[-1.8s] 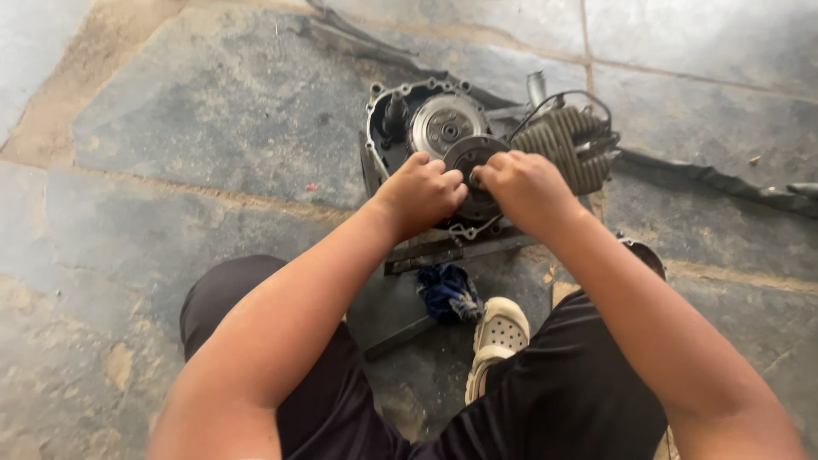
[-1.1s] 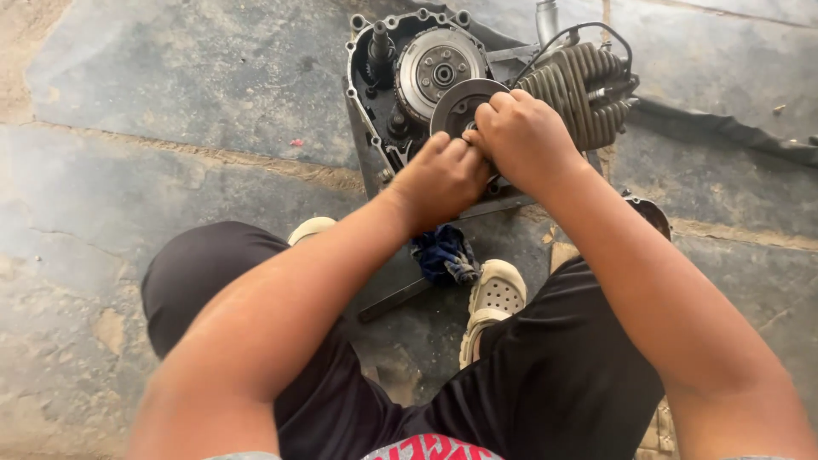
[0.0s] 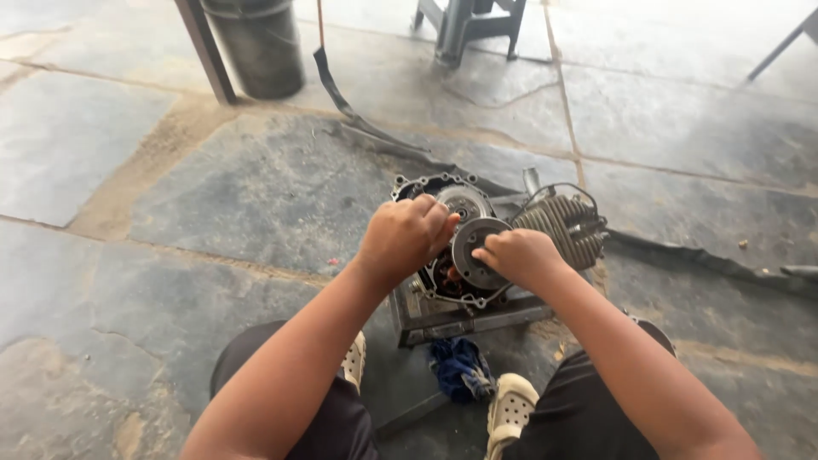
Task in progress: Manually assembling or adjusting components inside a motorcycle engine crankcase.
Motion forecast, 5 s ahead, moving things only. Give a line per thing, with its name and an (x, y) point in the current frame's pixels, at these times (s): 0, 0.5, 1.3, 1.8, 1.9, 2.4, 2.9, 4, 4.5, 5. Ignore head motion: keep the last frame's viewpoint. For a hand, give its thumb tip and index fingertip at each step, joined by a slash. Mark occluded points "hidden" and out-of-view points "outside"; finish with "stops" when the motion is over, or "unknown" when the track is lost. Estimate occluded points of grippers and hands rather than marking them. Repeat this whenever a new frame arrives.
round steel rotor disc: (484, 252) (483, 254) (482, 250) (485, 255) (485, 256) (485, 255) (488, 257) (481, 251) (478, 248) (483, 234)
left hand: (456, 218)/(439, 219) (467, 219)/(449, 218) (486, 263)/(469, 259) (479, 267)/(459, 261) (475, 266)/(454, 260) (454, 257)/(435, 254) (459, 281)/(439, 275) (488, 295)/(486, 241) (492, 291)/(486, 234) (501, 280)/(502, 241)
right hand: (475, 255)/(501, 257) (488, 269)/(497, 264) (484, 260)/(488, 256) (474, 253)/(494, 263) (477, 253)/(498, 256) (483, 258)/(501, 257) (493, 267)/(495, 256) (488, 253)/(496, 261) (489, 261)/(496, 242) (474, 254)/(477, 245)

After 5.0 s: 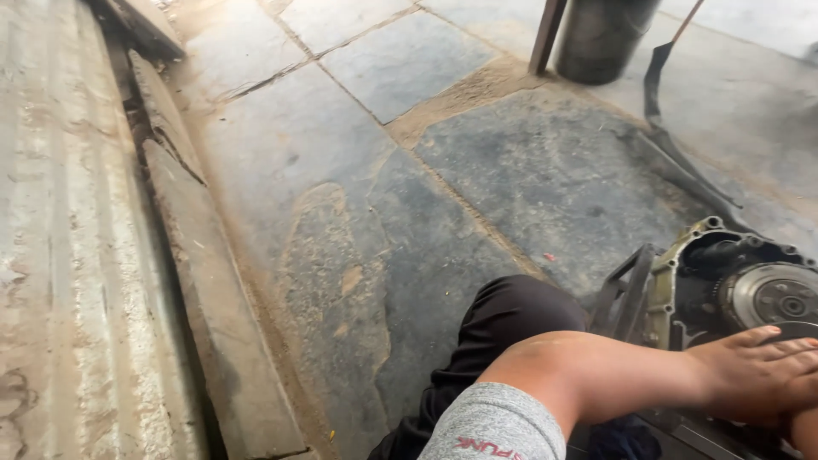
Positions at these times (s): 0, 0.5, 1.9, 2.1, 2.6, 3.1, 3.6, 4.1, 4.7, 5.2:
round steel rotor disc: (795, 345) outside (810, 371) (808, 367) (796, 365) outside outside (803, 363) stops
left hand: (793, 415)/outside (795, 455)/outside (757, 422)/outside (760, 415)/outside (759, 419)/outside (755, 415)/outside (751, 412)/outside (759, 412)/outside (755, 408)/outside (780, 405)/outside
right hand: (753, 357)/(764, 350) (802, 379)/outside outside outside outside outside outside outside outside outside

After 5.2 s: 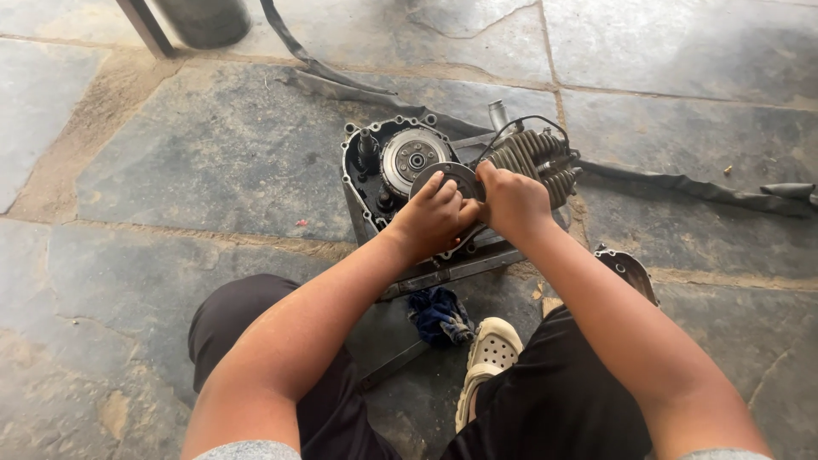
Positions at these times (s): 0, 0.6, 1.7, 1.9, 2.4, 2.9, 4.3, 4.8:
round steel rotor disc: (447, 195) (445, 197) (453, 200) (450, 203) (445, 207) (447, 203) (439, 212) (439, 211)
left hand: (460, 230)/(469, 204) (463, 239)/(474, 190) (448, 223)/(441, 167) (437, 219)/(433, 165) (433, 213)/(427, 159) (439, 218)/(433, 164) (438, 214)/(438, 161) (425, 186)/(400, 155)
right hand: (474, 201)/(483, 182) (477, 193)/(486, 188) (437, 209)/(466, 202) (441, 201)/(462, 202) (443, 213)/(455, 192) (448, 208)/(460, 202) (455, 222)/(441, 205) (441, 219)/(437, 197)

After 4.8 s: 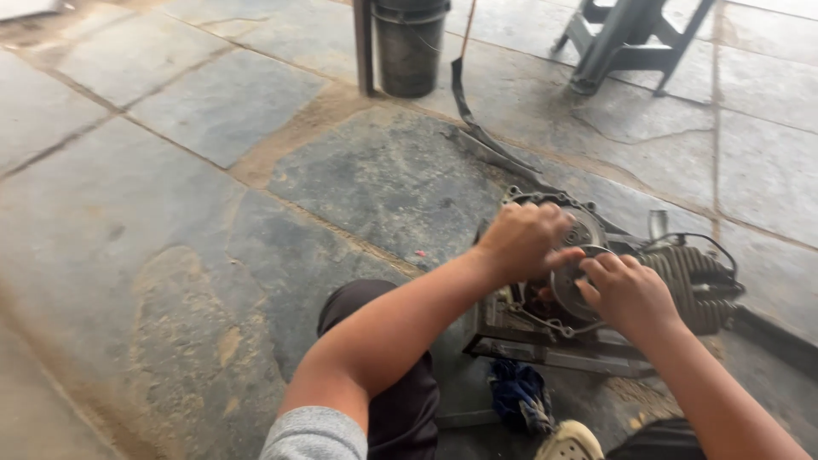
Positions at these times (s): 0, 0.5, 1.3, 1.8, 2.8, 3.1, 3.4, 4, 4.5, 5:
round steel rotor disc: (583, 282) (589, 278) (589, 283) (584, 281) (602, 279) (602, 279) (602, 279) (602, 279) (605, 280) (594, 276)
left hand: (582, 254)/(565, 218) (584, 240)/(557, 207) (587, 255)/(570, 214) (582, 261)/(569, 226) (571, 264)/(562, 234) (566, 265)/(555, 235) (563, 263)/(554, 232) (569, 266)/(559, 238) (576, 294)/(574, 265) (574, 299)/(579, 268)
right hand: (582, 291)/(584, 269) (587, 286)/(596, 264) (590, 295)/(585, 277) (587, 296)/(581, 280) (612, 301)/(617, 281) (603, 294)/(620, 282) (613, 289)/(628, 274) (607, 292)/(598, 278) (608, 289)/(603, 273) (590, 278)/(611, 276)

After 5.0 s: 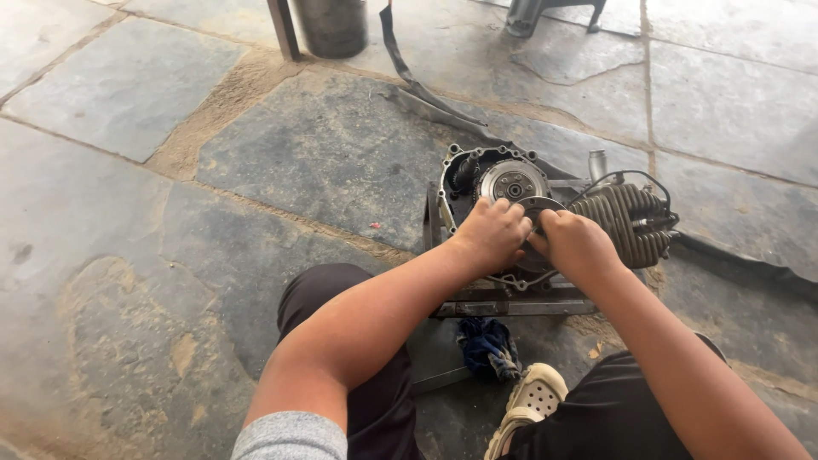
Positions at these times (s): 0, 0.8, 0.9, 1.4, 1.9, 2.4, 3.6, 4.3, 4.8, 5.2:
left hand: (518, 257)/(520, 227) (518, 263)/(526, 214) (516, 264)/(526, 214) (519, 264)/(534, 220) (516, 244)/(521, 235) (517, 237)/(519, 232) (537, 264)/(548, 261) (504, 247)/(517, 238) (527, 256)/(530, 253) (494, 244)/(506, 226)
right hand: (531, 235)/(550, 230) (527, 247)/(545, 235) (529, 248)/(545, 234) (535, 243)/(552, 232) (549, 248)/(555, 227) (551, 244)/(554, 224) (562, 239)/(558, 233) (544, 243)/(558, 232) (565, 239)/(571, 209) (573, 229)/(587, 207)

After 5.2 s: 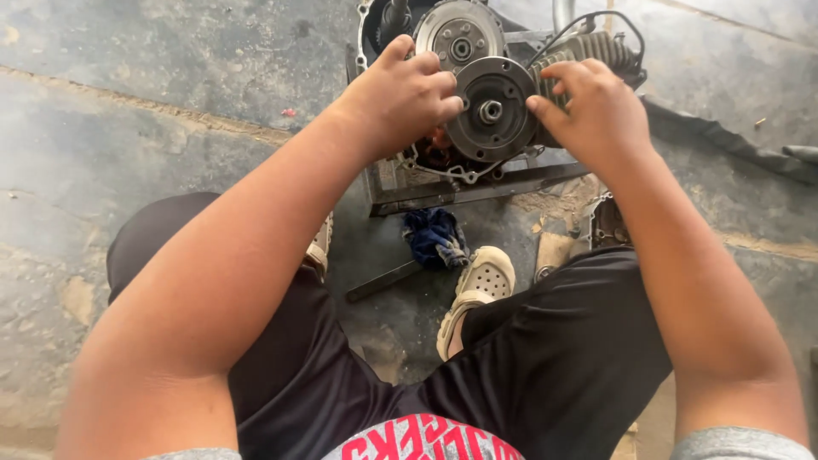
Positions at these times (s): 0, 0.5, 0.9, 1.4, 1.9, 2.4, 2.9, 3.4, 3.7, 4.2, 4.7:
round steel rotor disc: (492, 109) (503, 112) (493, 119) (503, 103) (503, 103) (503, 103) (482, 110) (468, 109) (482, 105) (478, 107) (491, 107)
left hand: (434, 135)/(447, 109) (465, 136)/(464, 136) (428, 261)/(432, 246) (408, 256)/(415, 232) (403, 258)/(411, 234) (399, 254)/(406, 229) (465, 150)/(477, 111) (444, 142)/(442, 111) (469, 163)/(460, 130) (458, 133)/(477, 123) (472, 140)/(480, 135)
right hand: (530, 105)/(547, 73) (510, 53)/(528, 45) (457, 102)/(493, 58) (428, 187)/(427, 157) (498, 151)/(510, 145) (557, 100)/(568, 78) (501, 119)/(519, 113) (486, 127)/(506, 118) (509, 117)/(510, 111) (487, 117)/(493, 120) (495, 103)/(514, 109)

